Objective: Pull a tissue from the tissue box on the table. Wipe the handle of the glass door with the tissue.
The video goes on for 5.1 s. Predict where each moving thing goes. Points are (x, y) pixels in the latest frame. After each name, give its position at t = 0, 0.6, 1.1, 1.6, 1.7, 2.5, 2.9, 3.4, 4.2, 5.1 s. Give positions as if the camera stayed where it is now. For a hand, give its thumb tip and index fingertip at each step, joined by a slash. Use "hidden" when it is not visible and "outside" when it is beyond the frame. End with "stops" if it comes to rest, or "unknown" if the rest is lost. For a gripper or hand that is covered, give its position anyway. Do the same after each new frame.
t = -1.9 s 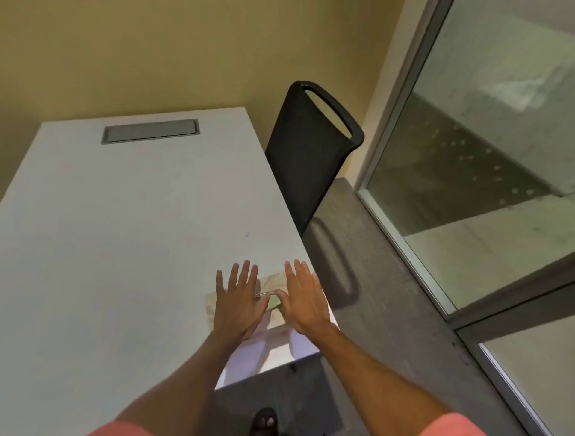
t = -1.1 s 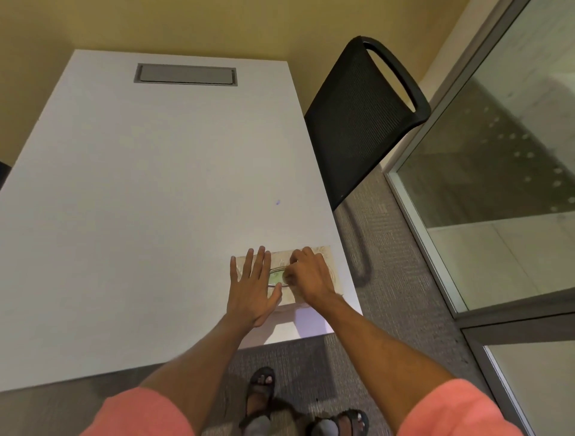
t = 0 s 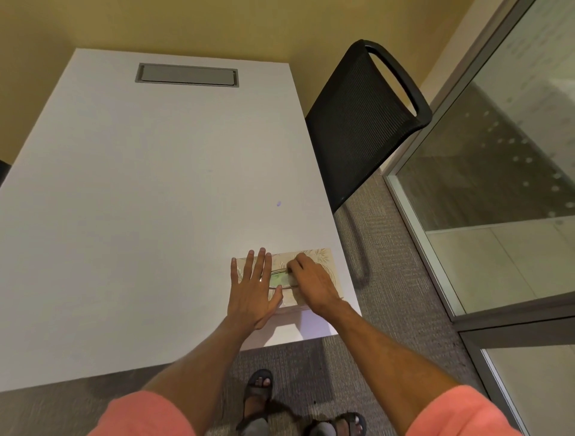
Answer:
white tissue: hidden (294, 257) (352, 226) (468, 258) (507, 269) outside outside outside outside outside
left hand: (279, 286)/(266, 257) (281, 283)/(266, 256) (349, 224)/(355, 232) (475, 251)/(478, 249) (511, 258)/(515, 254) outside outside outside outside outside
right hand: (294, 273)/(290, 275) (310, 245)/(305, 248) (367, 225)/(363, 225) (502, 255)/(502, 248) (527, 265)/(534, 256) outside outside outside outside outside

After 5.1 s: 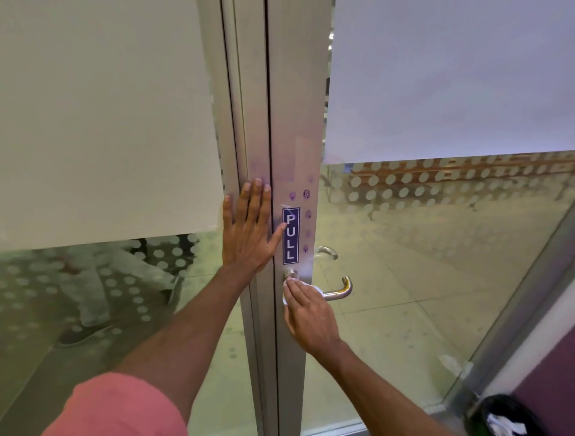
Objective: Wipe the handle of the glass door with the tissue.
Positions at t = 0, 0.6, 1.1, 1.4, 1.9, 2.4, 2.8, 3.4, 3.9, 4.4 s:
white tissue: (304, 289) (326, 293) (341, 287) (336, 285) (311, 293) (299, 291) (300, 295) (300, 295) (294, 287) (333, 287)
right hand: (286, 309)/(285, 287) (316, 311)/(311, 289) (341, 299)/(333, 283) (342, 293)/(337, 278) (297, 307)/(297, 287) (311, 318)/(299, 286) (304, 309)/(303, 287) (301, 304)/(302, 292) (297, 307)/(299, 292) (327, 294)/(323, 294)

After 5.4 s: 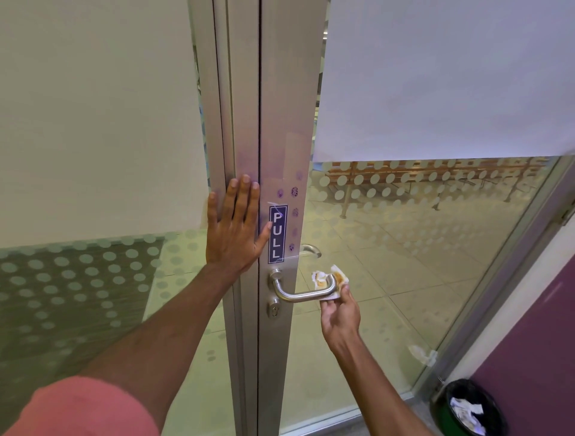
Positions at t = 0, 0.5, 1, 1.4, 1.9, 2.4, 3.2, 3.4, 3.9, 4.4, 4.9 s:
white tissue: (330, 282) (310, 295) (288, 292) (297, 298) (327, 287) (348, 270) (280, 279) (279, 281) (277, 272) stops
right hand: (343, 286)/(332, 274) (319, 301)/(308, 289) (298, 299)/(287, 288) (310, 306)/(300, 294) (337, 292)/(332, 282) (353, 272)/(346, 261) (269, 292)/(268, 276) (274, 301)/(272, 287) (269, 288)/(271, 273) (269, 290)/(269, 271) (264, 300)/(268, 276)

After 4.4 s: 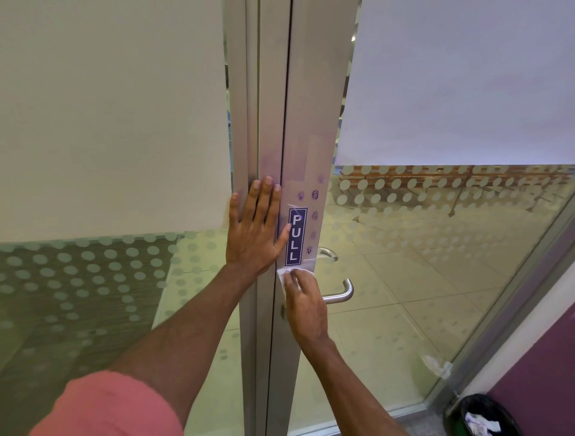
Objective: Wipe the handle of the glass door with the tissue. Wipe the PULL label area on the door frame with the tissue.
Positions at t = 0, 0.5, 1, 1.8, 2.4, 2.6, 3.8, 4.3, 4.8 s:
white tissue: (293, 273) (293, 272) (293, 285) (317, 292) (305, 317) (293, 343) (296, 342) (327, 256) (319, 191)
left hand: (290, 222)/(273, 185) (289, 223)/(272, 184) (289, 222)/(272, 184) (289, 222)/(273, 184) (286, 297)/(269, 278) (287, 347)/(290, 350) (291, 316)/(299, 319) (281, 217)/(272, 188) (287, 187)/(274, 150)
right hand: (285, 292)/(286, 273) (280, 302)/(284, 277) (286, 300)/(284, 286) (324, 325)/(308, 295) (310, 356)/(292, 320) (301, 371)/(289, 340) (296, 337)/(280, 319) (326, 254)/(325, 242) (323, 216)/(324, 177)

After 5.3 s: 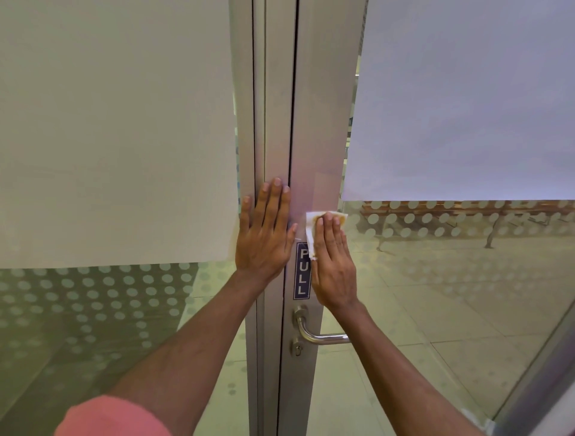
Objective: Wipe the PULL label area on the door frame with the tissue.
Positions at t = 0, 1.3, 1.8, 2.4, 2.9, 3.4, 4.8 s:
white tissue: (323, 230) (314, 239) (319, 235) (321, 218) (318, 246) (309, 255) (319, 256)
right hand: (315, 248)/(325, 220) (315, 261)/(320, 228) (319, 258)/(322, 222) (315, 238)/(324, 207) (322, 269)/(319, 236) (319, 279)/(308, 242) (334, 276)/(317, 253)

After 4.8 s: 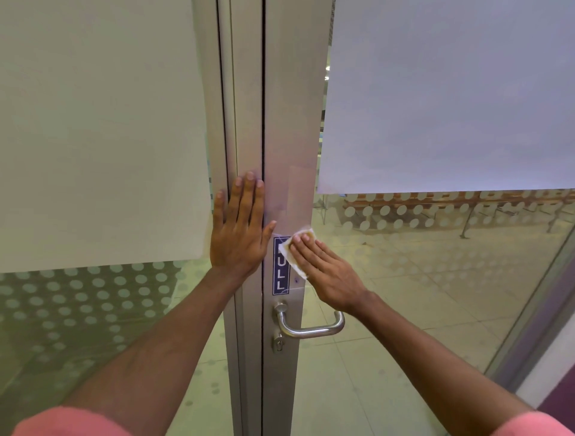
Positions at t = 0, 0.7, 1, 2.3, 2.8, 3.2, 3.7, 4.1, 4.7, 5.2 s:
white tissue: (297, 250) (300, 235) (298, 291) (293, 295) (300, 278) (298, 250) (293, 278) (277, 231) (287, 222) (284, 241)
right hand: (312, 270)/(295, 248) (316, 248)/(295, 225) (316, 301)/(288, 286) (319, 302)/(288, 293) (324, 290)/(293, 280) (323, 264)/(294, 248) (317, 284)/(290, 273) (273, 257)/(267, 234) (291, 245)/(288, 216) (286, 264)/(282, 236)

